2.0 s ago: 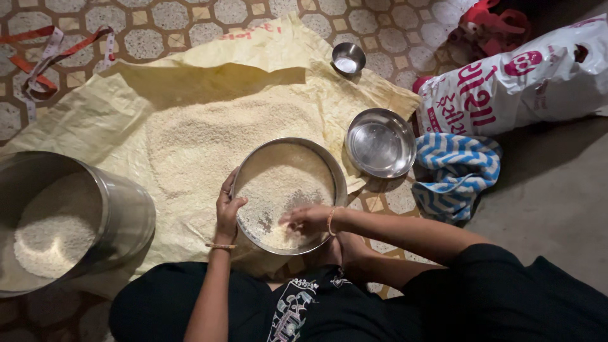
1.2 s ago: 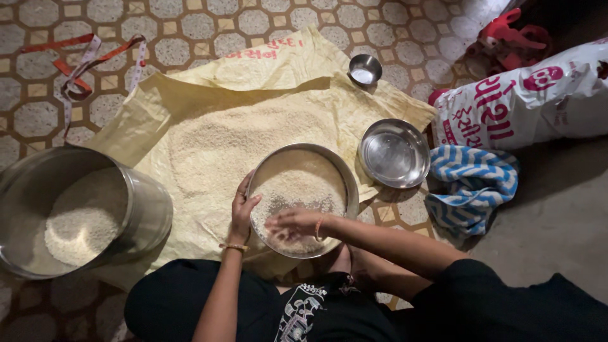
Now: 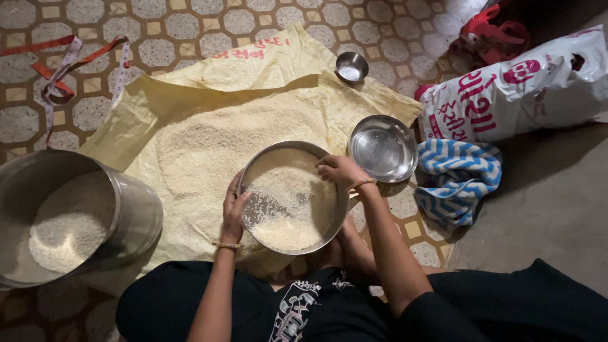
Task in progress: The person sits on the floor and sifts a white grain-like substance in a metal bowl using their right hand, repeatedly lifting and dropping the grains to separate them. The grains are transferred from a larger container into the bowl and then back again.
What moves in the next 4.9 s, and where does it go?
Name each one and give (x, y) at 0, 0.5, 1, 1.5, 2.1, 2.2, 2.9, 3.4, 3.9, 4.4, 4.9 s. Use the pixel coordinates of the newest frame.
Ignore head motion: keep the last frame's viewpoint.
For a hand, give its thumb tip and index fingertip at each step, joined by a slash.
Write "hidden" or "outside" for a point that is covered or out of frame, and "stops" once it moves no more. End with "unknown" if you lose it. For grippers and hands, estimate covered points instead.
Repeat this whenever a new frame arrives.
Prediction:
right hand: (322, 168)/(319, 166) (306, 165)/(300, 164) (299, 164)/(290, 164) (294, 164)/(286, 160) (293, 164)/(286, 159) (285, 171)/(278, 169) (281, 180)/(273, 181) (285, 174)/(278, 175) (266, 201)/(256, 203) (276, 187)/(269, 193) (267, 178)/(269, 175)

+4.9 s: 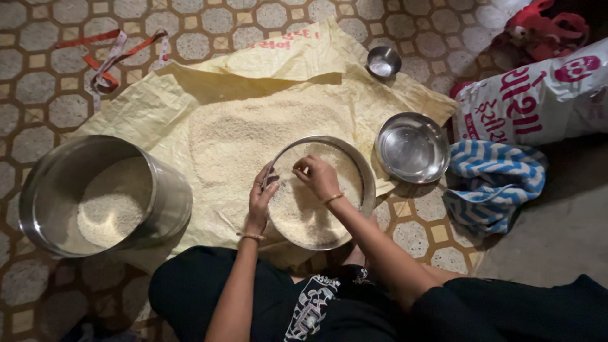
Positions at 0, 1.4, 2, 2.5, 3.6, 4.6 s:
round metal sieve with grains: (319, 193) (292, 174) (283, 158) (275, 164) (312, 192) (319, 197)
left hand: (274, 185)/(269, 165) (237, 183)/(246, 172) (234, 178)/(239, 169) (231, 175)/(237, 172) (262, 180)/(263, 166) (275, 181)/(274, 167)
right hand: (294, 172)/(296, 169) (369, 136)/(370, 132) (340, 143)/(334, 142) (349, 148)/(331, 153) (314, 166)/(315, 160) (312, 182)/(312, 180)

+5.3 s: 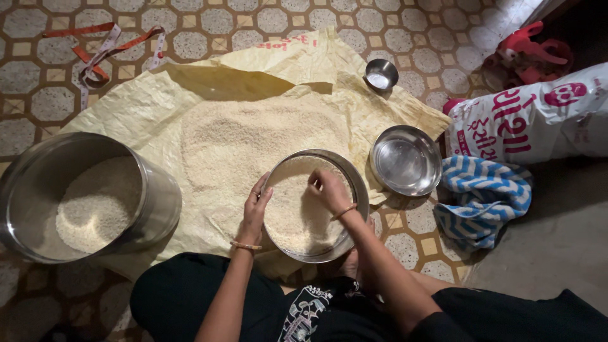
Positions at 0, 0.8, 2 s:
right hand: (310, 184)/(311, 181) (352, 151)/(350, 145) (284, 213)/(287, 195)

